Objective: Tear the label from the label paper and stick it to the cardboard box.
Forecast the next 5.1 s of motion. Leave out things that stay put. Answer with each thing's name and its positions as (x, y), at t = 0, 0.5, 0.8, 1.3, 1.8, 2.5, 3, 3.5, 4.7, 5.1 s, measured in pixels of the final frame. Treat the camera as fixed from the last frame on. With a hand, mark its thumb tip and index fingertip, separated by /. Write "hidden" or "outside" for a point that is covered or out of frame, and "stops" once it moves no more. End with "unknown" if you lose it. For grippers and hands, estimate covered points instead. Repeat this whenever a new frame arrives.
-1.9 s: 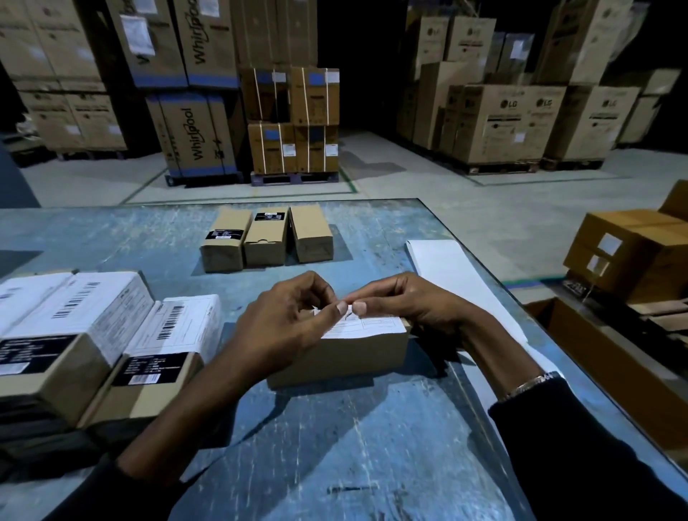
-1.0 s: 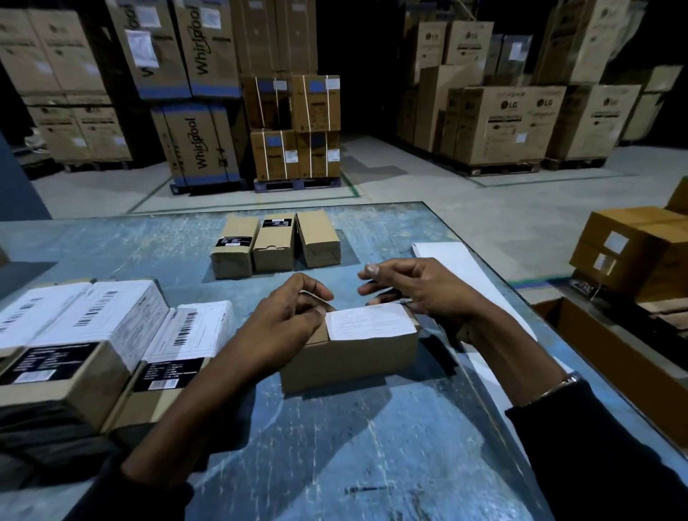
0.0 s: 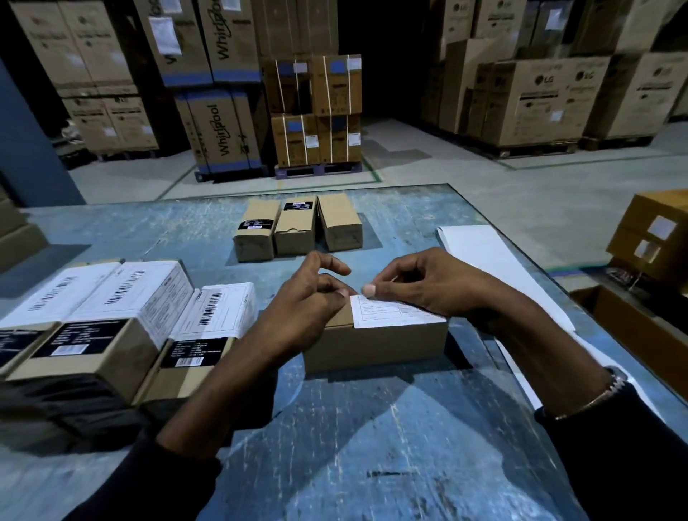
small cardboard box with white shipping label: (374, 331) (376, 330) (376, 331) (376, 331) (378, 331) (377, 330) (378, 330) (377, 331) (384, 267) (380, 264)
left hand: (345, 290)/(345, 274) (371, 306)/(379, 293) (373, 321)/(384, 293) (369, 325)/(384, 293) (370, 327)/(385, 294) (357, 336)/(372, 289) (390, 335)/(379, 305) (367, 342)/(385, 296) (365, 303)/(365, 239) (352, 304)/(358, 238)
right hand: (366, 279)/(370, 293) (371, 267)/(376, 302) (369, 271)/(392, 316) (372, 298)/(379, 298) (384, 314)/(380, 298) (433, 330)/(390, 290) (400, 331)/(385, 296) (426, 328)/(386, 292) (415, 273)/(396, 227) (410, 234)/(394, 239)

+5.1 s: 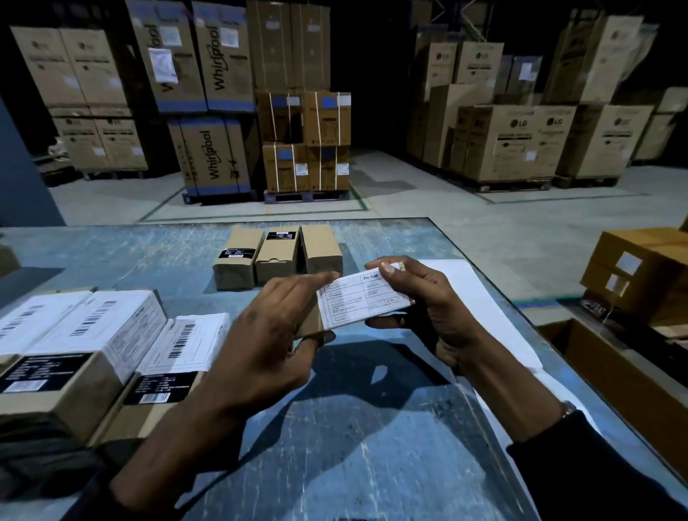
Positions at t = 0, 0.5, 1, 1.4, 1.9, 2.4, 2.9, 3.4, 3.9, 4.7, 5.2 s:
small cardboard box with white shipping label: (353, 301) (346, 313) (347, 314) (345, 333) (367, 319) (360, 347) (281, 295) (188, 336) (159, 346) stops
small cardboard box with black sticker: (239, 257) (239, 257) (239, 257) (239, 257) (239, 257) (239, 257) (239, 257) (239, 257) (239, 257) (243, 248) (247, 274)
left hand: (327, 338)/(334, 274) (302, 343)/(335, 289) (318, 347)/(334, 289) (362, 353)/(346, 299) (355, 340)/(342, 293) (359, 353)/(352, 310) (316, 313)/(268, 249) (209, 329)/(160, 316) (317, 300)/(282, 277) (258, 272)/(233, 255) (285, 299)/(253, 274)
right hand: (383, 271)/(369, 274) (370, 283)/(357, 281) (383, 278)/(368, 266) (373, 288)/(359, 273) (394, 287)/(384, 291) (381, 283)/(363, 277) (358, 285)/(344, 286) (341, 318)/(338, 321) (345, 323)/(341, 324) (348, 324)/(341, 326) (351, 324)/(345, 327)

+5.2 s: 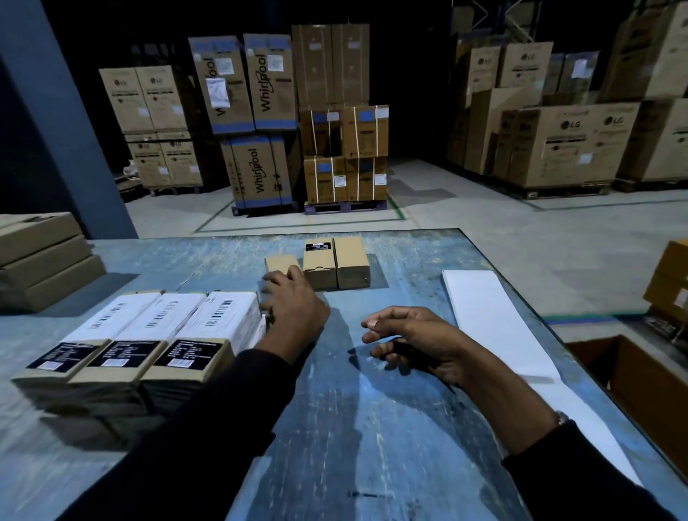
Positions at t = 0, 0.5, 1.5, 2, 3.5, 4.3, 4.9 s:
small cardboard box with black sticker: (283, 281) (336, 324) (359, 384) (360, 373) (343, 373) stops
long white strip of label paper: (518, 354) (518, 354) (518, 354) (518, 354) (454, 307) (473, 331) (490, 401)
white barcode shipping label: hidden hidden hidden hidden (506, 373) (505, 399) (527, 473)
left hand: (315, 304)/(288, 281) (369, 354)/(343, 329) (389, 399)/(364, 356) (409, 402)/(386, 357) (508, 386)/(498, 391) (482, 381)/(494, 379) outside/(492, 489)
right hand: (371, 328)/(366, 330) (386, 314)/(385, 321) (394, 341)/(411, 355) (495, 352)/(489, 326) (432, 164)/(425, 161) (514, 386)/(502, 367) outside/(513, 498)

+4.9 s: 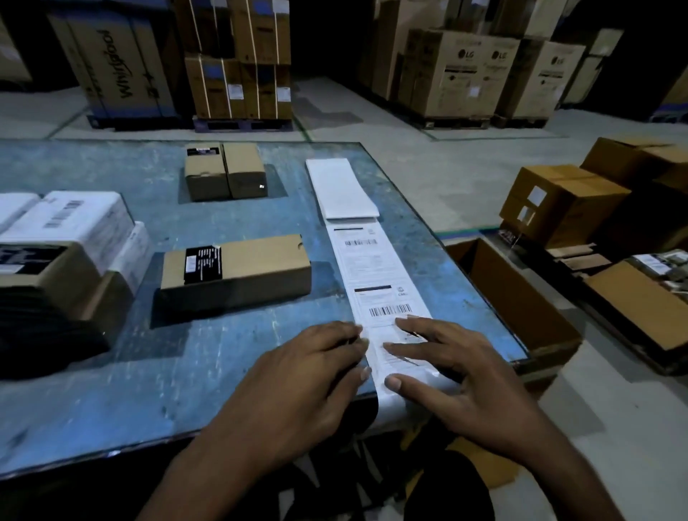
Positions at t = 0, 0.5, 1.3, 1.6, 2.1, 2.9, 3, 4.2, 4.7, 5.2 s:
long white strip of label paper: (371, 274) (370, 279) (366, 279) (367, 280) (368, 277) (371, 276) (371, 277) (375, 279) (366, 256) (366, 256)
white barcode shipping label: (396, 325) (390, 330) (382, 326) (382, 326) (381, 320) (391, 320) (398, 319) (503, 223) (293, 275) (246, 294)
left hand: (364, 366)/(371, 344) (370, 410)/(368, 361) (375, 388)/(378, 362) (369, 391)/(376, 356) (376, 403)/(342, 301) (387, 358)/(353, 256) (388, 360)/(346, 250) (385, 366)/(350, 255) (259, 233)/(292, 247) (232, 242)/(232, 233)
right hand: (392, 380)/(385, 347) (381, 382)/(373, 368) (374, 377)/(372, 356) (376, 360)/(373, 357) (396, 328)/(395, 318) (414, 308)/(410, 304) (428, 293)/(423, 292) (545, 241)/(546, 241) (331, 319)/(331, 316) (239, 349)/(265, 322)

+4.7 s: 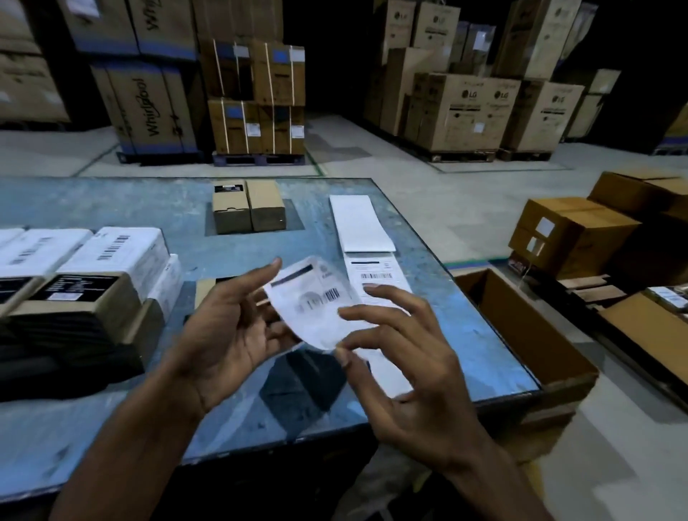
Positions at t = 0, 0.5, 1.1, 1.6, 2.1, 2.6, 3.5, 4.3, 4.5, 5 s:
white barcode shipping label: (314, 304) (272, 321) (288, 277) (288, 278) (285, 285) (287, 290) (288, 297) (270, 285) (265, 281) (272, 285)
left hand: (284, 266)/(311, 279) (260, 274)/(259, 265) (280, 231)/(278, 230) (279, 239)/(279, 240) (275, 247)/(276, 248) (278, 253)/(277, 255) (281, 258)/(279, 262) (270, 235)/(262, 223) (241, 247)/(247, 235) (241, 295)/(244, 287)
right hand: (349, 345)/(349, 343) (267, 371)/(290, 347) (326, 312)/(336, 282) (321, 321)/(318, 324) (319, 322)/(313, 326) (321, 325)/(314, 331) (321, 327)/(314, 332) (321, 296)/(322, 327) (268, 263)/(274, 282) (249, 300)/(260, 259)

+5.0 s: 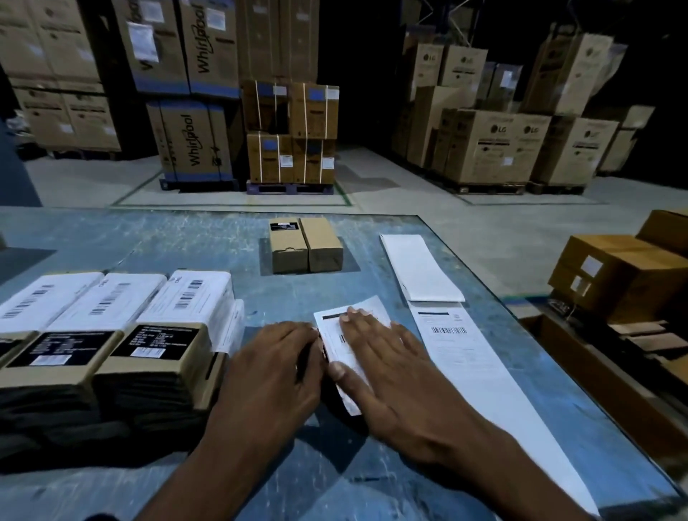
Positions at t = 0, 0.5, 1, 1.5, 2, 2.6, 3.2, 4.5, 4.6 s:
small cardboard box with black sticker: (326, 357) (323, 357) (321, 361) (325, 357) (326, 357) (325, 359) (323, 360) (320, 245) (323, 257)
white barcode shipping label: (357, 346) (357, 353) (358, 359) (361, 345) (358, 351) (365, 352) (361, 353) (358, 264) (357, 271)
left hand: (318, 353)/(322, 344) (295, 348)/(312, 331) (286, 338)/(306, 321) (284, 342)/(306, 325) (292, 344)/(308, 324) (283, 344)/(305, 329) (314, 340)/(320, 340) (314, 212)/(273, 198) (339, 247)/(286, 220)
right hand: (338, 366)/(339, 313) (349, 328)/(361, 288) (350, 360)/(363, 310) (319, 386)/(318, 325) (315, 360)/(333, 303) (386, 346)/(409, 297) (364, 387)/(374, 314) (375, 223)/(372, 219) (373, 228)/(369, 229)

